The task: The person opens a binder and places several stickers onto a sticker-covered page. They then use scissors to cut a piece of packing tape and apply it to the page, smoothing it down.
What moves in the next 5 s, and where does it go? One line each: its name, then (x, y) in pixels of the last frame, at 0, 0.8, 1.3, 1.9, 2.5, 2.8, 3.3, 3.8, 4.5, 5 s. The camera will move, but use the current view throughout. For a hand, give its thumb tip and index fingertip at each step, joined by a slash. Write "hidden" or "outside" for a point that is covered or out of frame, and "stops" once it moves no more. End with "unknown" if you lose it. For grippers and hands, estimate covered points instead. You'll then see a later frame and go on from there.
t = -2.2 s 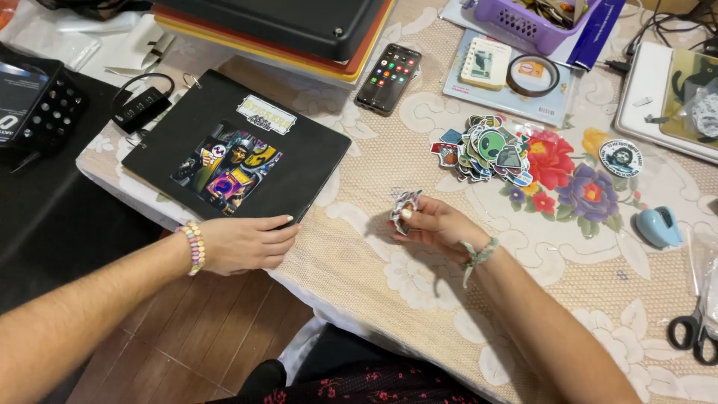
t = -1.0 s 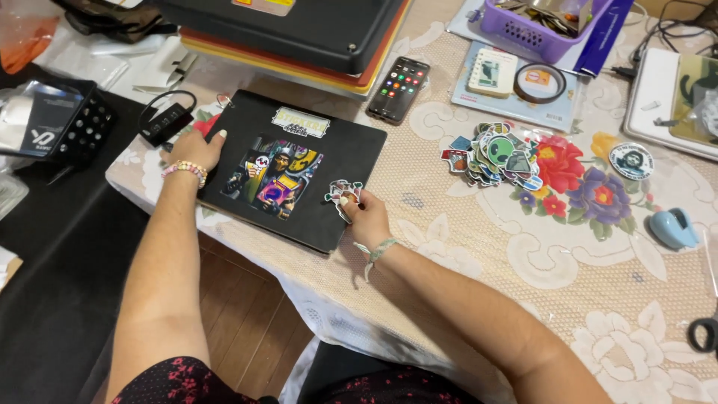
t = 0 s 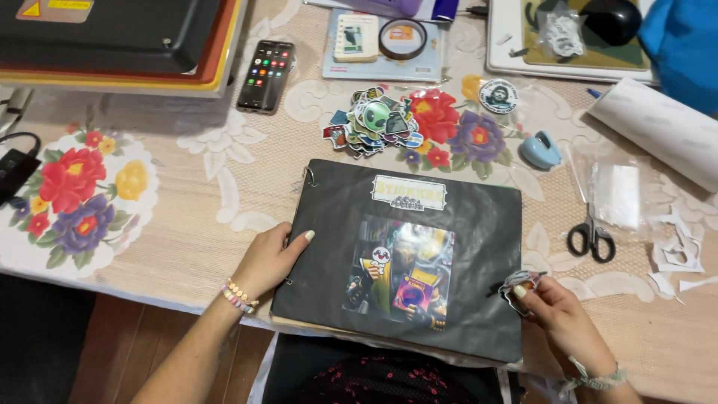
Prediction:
black sticker binder: (404, 260) (416, 242) (393, 237) (298, 245) (293, 236) (289, 230) (289, 220) stops
handful of stickers: (518, 287) (571, 264) (669, 257) (498, 204) (481, 211) (476, 208) (480, 198) (421, 205) (391, 187) (317, 161)
long candy sticker: hidden hidden hidden hidden hidden hidden hidden hidden (471, 178) (491, 186)
left hand: (308, 234)/(286, 252) (454, 338)/(476, 290) (369, 290)/(342, 261) (46, 323)/(30, 298) (99, 285)/(95, 273) (116, 256)/(113, 250) (148, 210)/(87, 208) (421, 206)/(426, 203) (386, 181)/(396, 172) (310, 148)/(323, 138)
right hand: (518, 290)/(509, 288) (563, 268)/(550, 260) (667, 269)/(660, 237) (496, 212)/(495, 211) (484, 217)/(488, 205) (478, 215)/(482, 204) (479, 208)/(485, 192) (423, 218)/(434, 202) (479, 187)/(481, 177) (498, 193)/(500, 185)

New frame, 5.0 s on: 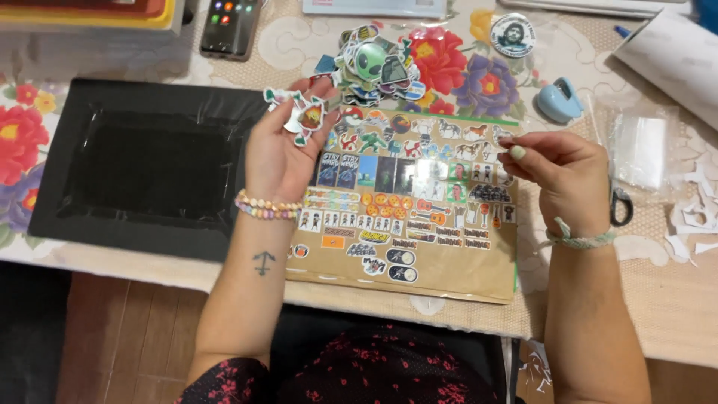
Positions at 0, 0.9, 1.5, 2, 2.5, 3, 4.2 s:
handful of stickers: (301, 114) (260, 116) (264, 117) (255, 118) (252, 116) (254, 119) (326, 114)
long candy sticker: (505, 143) (318, 255) (304, 238) (490, 260) (446, 251) stops
left hand: (291, 99)/(307, 85) (247, 102)/(261, 92) (251, 104)/(267, 93) (243, 104)/(258, 95) (240, 102)/(255, 91) (242, 103)/(259, 91) (316, 92)/(335, 82)
right hand: (513, 150)/(516, 141) (333, 269)/(336, 255) (321, 250)/(323, 233) (510, 282)/(514, 263) (464, 258)/(465, 246) (458, 261)/(461, 235) (575, 224)/(593, 203)

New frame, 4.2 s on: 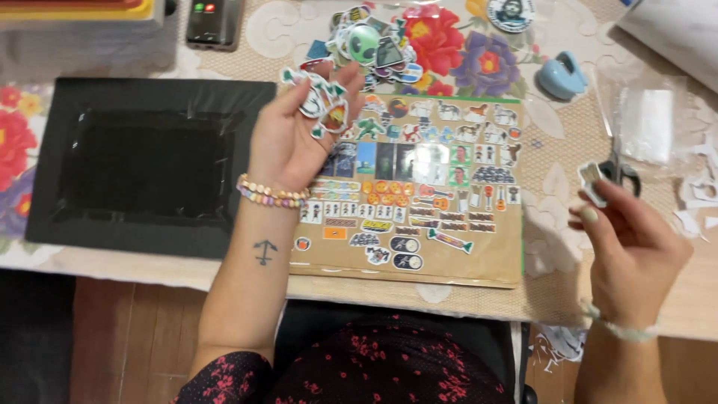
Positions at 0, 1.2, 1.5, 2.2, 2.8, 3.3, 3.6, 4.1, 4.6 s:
handful of stickers: (321, 102) (250, 97) (251, 96) (250, 98) (246, 96) (259, 100) (258, 101) (369, 128) (399, 146)
olive rectangular sticker: (592, 184) (521, 244) (515, 224) (512, 221) (510, 222) (510, 222) (510, 219) (512, 227) (512, 227)
left hand: (309, 80)/(329, 68) (236, 79)/(253, 67) (237, 79)/(255, 69) (237, 81)/(253, 71) (231, 79)/(248, 68) (243, 81)/(261, 75) (243, 79)/(263, 74) (357, 98)/(390, 101) (391, 135)/(409, 126)
right hand: (583, 204)/(601, 182) (520, 262)/(519, 265) (517, 239)/(519, 242) (507, 242)/(510, 241) (638, 90)/(635, 89) (570, 146)/(573, 148) (521, 224)/(518, 204) (449, 194)/(462, 185) (408, 170)/(406, 171)

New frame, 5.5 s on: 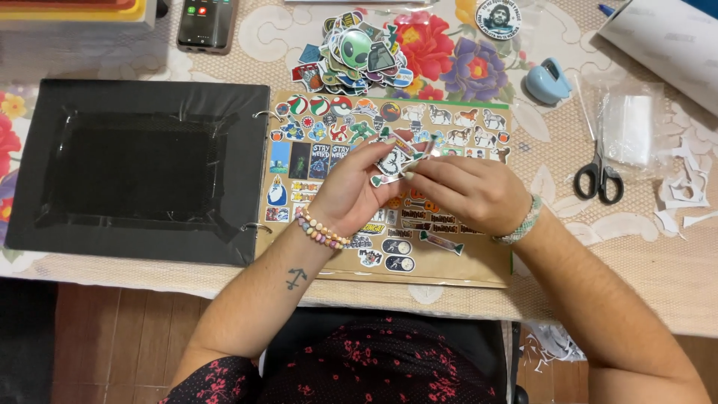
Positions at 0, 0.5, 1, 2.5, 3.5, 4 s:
handful of stickers: (397, 157) (396, 156) (378, 143) (401, 171) stops
flame sticker: hidden (444, 201) (427, 263) (426, 257) stops
long candy sticker: hidden hidden hidden (432, 173) (476, 242) (488, 237)
left hand: (386, 143)/(401, 139) (396, 151)/(403, 138) (397, 155)/(385, 137) (425, 194)/(423, 172) (414, 166)/(414, 161) (405, 163)/(409, 153)
right hand: (417, 182)/(410, 179) (459, 211)/(451, 213) (449, 289)/(437, 273) (435, 163)/(431, 134) (494, 252)/(492, 241) (508, 239)/(514, 227)

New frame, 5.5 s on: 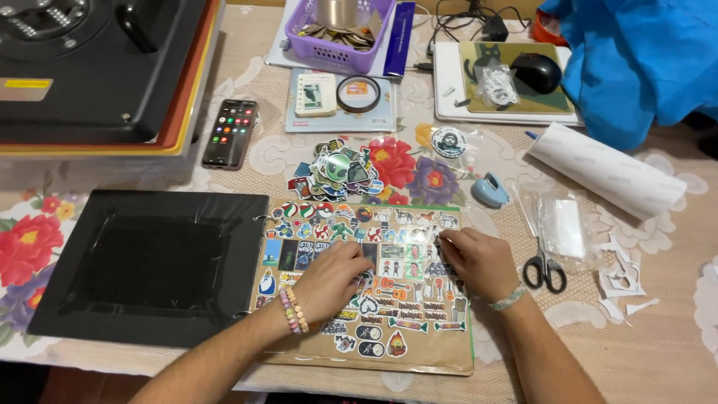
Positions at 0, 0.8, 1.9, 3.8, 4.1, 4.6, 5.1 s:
roll of packing tape: hidden hidden outside hidden (468, 310) (405, 320) (394, 304)
left hand: (356, 289)/(368, 273) (342, 9)/outside (324, 5)/outside (317, 223)/(320, 210) (446, 309)/(445, 253) (374, 309)/(381, 284) (344, 288)/(359, 260)
right hand: (444, 242)/(441, 236) (448, 255)/(448, 245) (444, 254)/(440, 250) (598, 68)/(607, 85) (511, 342)/(498, 308) (405, 341)/(416, 322) (392, 330)/(417, 321)

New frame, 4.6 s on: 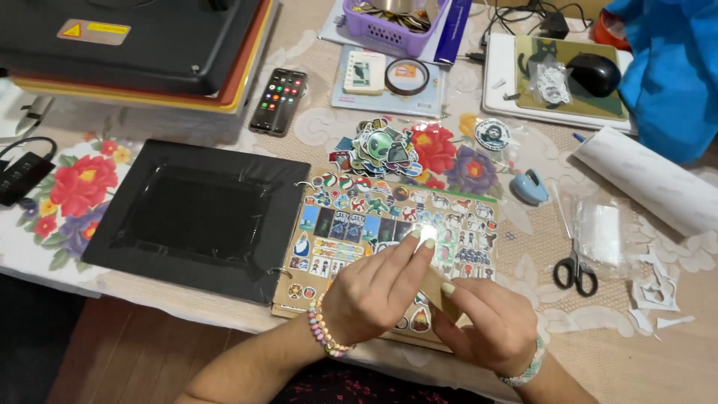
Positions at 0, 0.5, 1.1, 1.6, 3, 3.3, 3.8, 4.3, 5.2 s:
roll of packing tape: (438, 292) (426, 278) (421, 264) (429, 281) (437, 295) (438, 297) stops
left hand: (419, 268)/(429, 246) (385, 252)/(405, 226) (392, 249)/(414, 221) (383, 255)/(419, 227) (399, 264)/(427, 241) (403, 264)/(428, 244) stops
right hand: (438, 308)/(454, 289) (425, 298)/(450, 293) (427, 281)/(439, 271) (423, 299)/(449, 284) (429, 310)/(459, 288) (430, 309)/(458, 289) (429, 312)/(460, 293) (430, 308)/(461, 300) (431, 308)/(463, 299)

